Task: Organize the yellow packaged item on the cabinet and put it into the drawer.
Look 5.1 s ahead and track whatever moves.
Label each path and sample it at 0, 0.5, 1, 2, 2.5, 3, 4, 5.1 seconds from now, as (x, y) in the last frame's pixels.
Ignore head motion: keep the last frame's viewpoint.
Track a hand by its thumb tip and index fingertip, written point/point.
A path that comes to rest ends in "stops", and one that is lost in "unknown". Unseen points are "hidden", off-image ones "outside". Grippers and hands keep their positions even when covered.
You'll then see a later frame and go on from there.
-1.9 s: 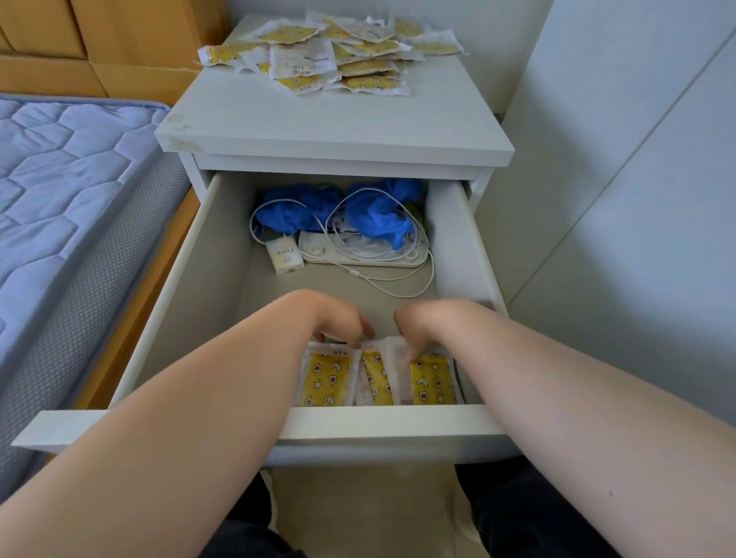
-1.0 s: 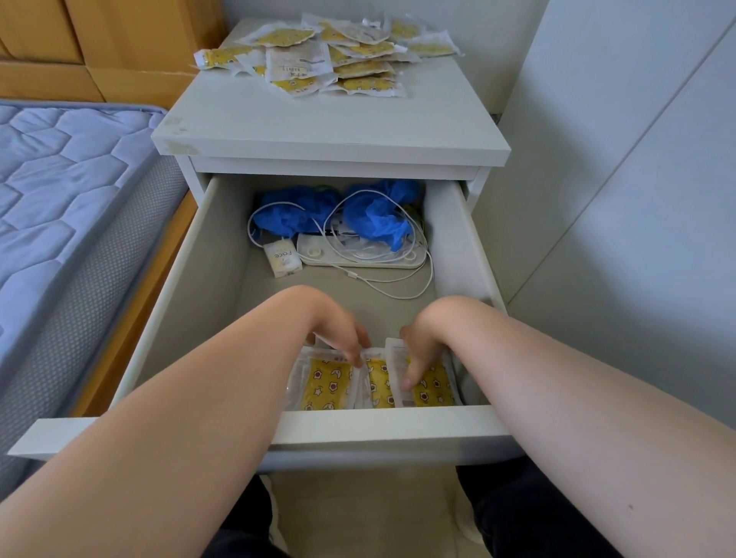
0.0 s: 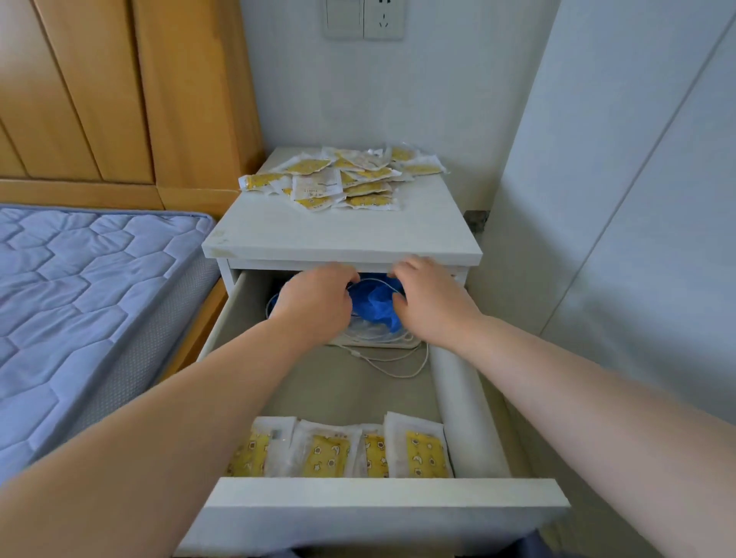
yellow and white packet stack: (369, 193) (369, 193) (369, 193) (370, 196) (374, 197) (379, 200) (405, 176) (390, 197)
yellow and white packet stack: (316, 185) (316, 185) (316, 185) (332, 200) (336, 206) (335, 209) (335, 217) (338, 217)
left hand: (340, 283)/(357, 272) (344, 223)/(326, 191) (338, 202)/(328, 175) (339, 194)/(322, 168) (334, 199)/(325, 195) (354, 225)/(344, 191) (330, 206)/(331, 194) (337, 216)/(322, 179)
right hand: (394, 289)/(390, 275) (382, 207)/(405, 194) (364, 203)/(366, 177) (365, 201)/(374, 179) (367, 200)/(376, 177) (377, 199)/(382, 189) (391, 180)/(391, 175) (392, 182)/(398, 196)

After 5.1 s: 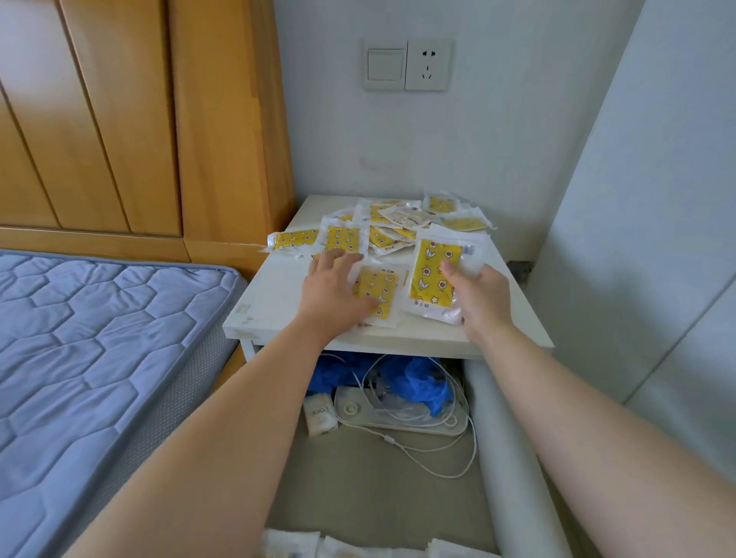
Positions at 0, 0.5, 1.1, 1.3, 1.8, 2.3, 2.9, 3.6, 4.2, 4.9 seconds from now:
yellow and white packet stack: (436, 273) (435, 281) (427, 284) (437, 279) (449, 276) (503, 319) (410, 459) (320, 438) (359, 492) outside
yellow and white packet stack: (375, 292) (376, 301) (375, 254) (398, 236) (404, 274) (405, 334) (332, 426) (319, 432) (360, 485) outside
left hand: (375, 294)/(359, 250) (379, 309)/(318, 260) (380, 259)/(341, 235) (397, 256)/(383, 246) (397, 260)/(409, 262) (389, 328)/(397, 324) (322, 408)/(325, 401) (319, 413)/(322, 401) (367, 463)/(368, 443) outside/(309, 535)
right hand: (441, 258)/(448, 274) (436, 266)/(444, 278) (425, 270)/(431, 277) (435, 271)/(437, 266) (445, 271)/(449, 262) (499, 304)/(483, 292) (410, 435)/(409, 432) (344, 545)/outside (382, 455)/(380, 449) outside/(354, 556)

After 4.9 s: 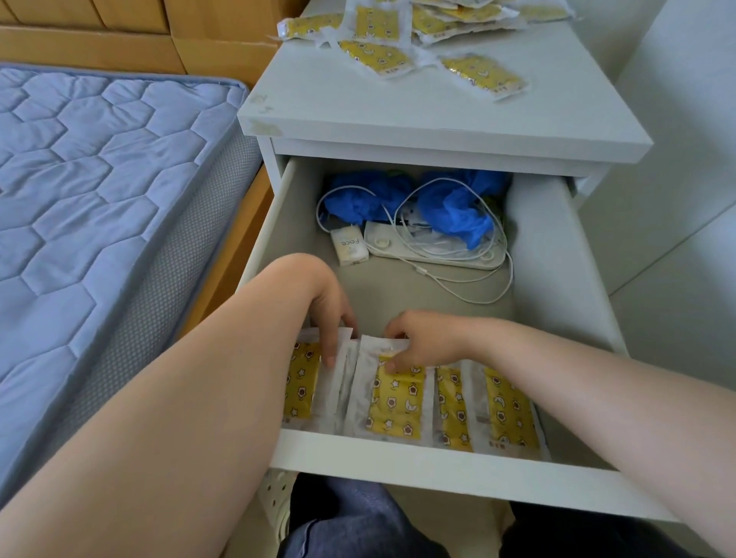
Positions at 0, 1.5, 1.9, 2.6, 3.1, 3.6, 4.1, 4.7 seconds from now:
yellow and white packet stack: (396, 397) (398, 377) stops
yellow and white packet stack: (377, 24) (377, 24) (377, 24) (406, 50) (414, 60) stops
left hand: (322, 359)/(348, 339) (409, 160)/(422, 154) (409, 99)/(386, 53) (418, 29)/(403, 22) (378, 45)/(340, 14) (377, 46)/(362, 53) (361, 94)/(339, 80) (404, 43)/(369, 45)
right hand: (386, 368)/(390, 355) (472, 178)/(472, 186) (505, 89)/(543, 70) (491, 67)/(525, 51) (496, 68)/(526, 57) (498, 66)/(524, 60) (500, 66)/(521, 70) (503, 65)/(518, 76)

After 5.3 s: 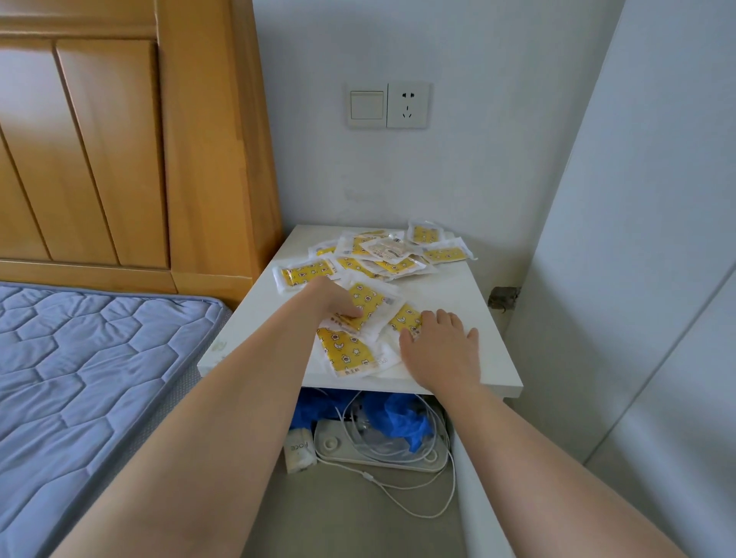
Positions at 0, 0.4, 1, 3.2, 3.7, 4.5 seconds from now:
yellow and white packet stack: (361, 305) (292, 268) (297, 293) (302, 298) (307, 411) (305, 460)
yellow and white packet stack: (408, 320) (405, 314) (401, 316) (364, 332) (395, 412) outside
left hand: (362, 308)/(333, 295) (307, 277)/(298, 266) (297, 299)/(291, 286) (302, 305)/(293, 293) (308, 412)/(302, 384) (305, 450)/(300, 429)
right hand: (408, 325)/(423, 318) (422, 330)/(428, 319) (400, 330)/(428, 302) (392, 333)/(395, 326) (431, 417)/(414, 396) outside

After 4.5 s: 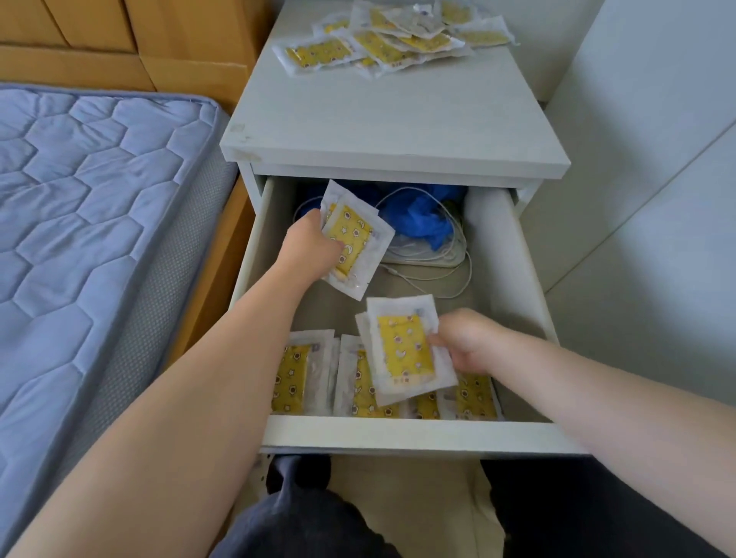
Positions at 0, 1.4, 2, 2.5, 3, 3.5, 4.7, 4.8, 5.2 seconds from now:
yellow and white packet stack: (348, 238) (363, 379) (361, 382) (362, 384) (361, 383) (361, 383) hidden hidden hidden
yellow and white packet stack: (405, 346) (463, 328) (458, 386) (459, 388) (459, 386) (459, 386) hidden hidden hidden
yellow and white packet stack: (414, 20) (414, 20) (414, 20) (414, 20) (414, 20) (414, 20) (414, 20) (415, 24) (403, 44)
yellow and white packet stack: (319, 53) (319, 53) (319, 53) (319, 53) (319, 53) (319, 53) (304, 51) (306, 52) (333, 58)
left hand: (343, 236)/(334, 221) (379, 340)/(395, 302) (386, 372)/(388, 333) (393, 369)/(390, 328) (392, 271)/(393, 258) (383, 130)/(395, 109) (366, 65)/(345, 23) (367, 65)/(352, 35) (359, 56)/(332, 20)
right hand: (433, 346)/(422, 339) (462, 284)/(453, 292) (434, 362)/(448, 338) (420, 365)/(435, 339) (432, 271)/(432, 264) (455, 148)/(451, 135) (429, 62)/outside (426, 58)/(418, 14) (427, 65)/(401, 35)

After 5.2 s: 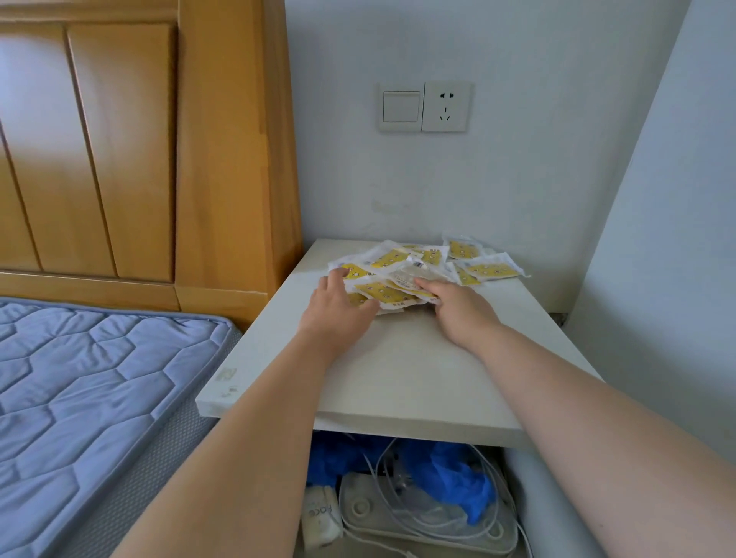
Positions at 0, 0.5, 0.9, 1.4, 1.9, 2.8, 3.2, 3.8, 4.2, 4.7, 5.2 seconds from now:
yellow and white packet stack: (416, 282) (422, 325) (426, 331) (513, 290) (425, 344) (479, 311) (476, 312) (471, 314) (472, 313) (539, 420) (493, 541)
yellow and white packet stack: (347, 293) (350, 321) (351, 321) (353, 320) (349, 321) (380, 336) (375, 334) (389, 334) (352, 314) (388, 407) (358, 540)
left hand: (371, 297)/(348, 266) (405, 331)/(382, 303) (395, 348)/(386, 304) (392, 347)/(393, 316) (386, 344)/(392, 302) (382, 320)/(339, 282) (392, 330)/(333, 288) (416, 339)/(358, 281) (372, 322)/(309, 257) (418, 426)/(391, 390) outside/(364, 541)
right hand: (442, 300)/(414, 274) (407, 347)/(427, 324) (455, 349)/(436, 299) (527, 287)/(520, 287) (428, 325)/(457, 344) (467, 304)/(478, 296) (465, 303)/(479, 297) (461, 308)/(476, 304) (461, 305)/(475, 303) (546, 418)/(549, 411) (503, 525)/(497, 507)

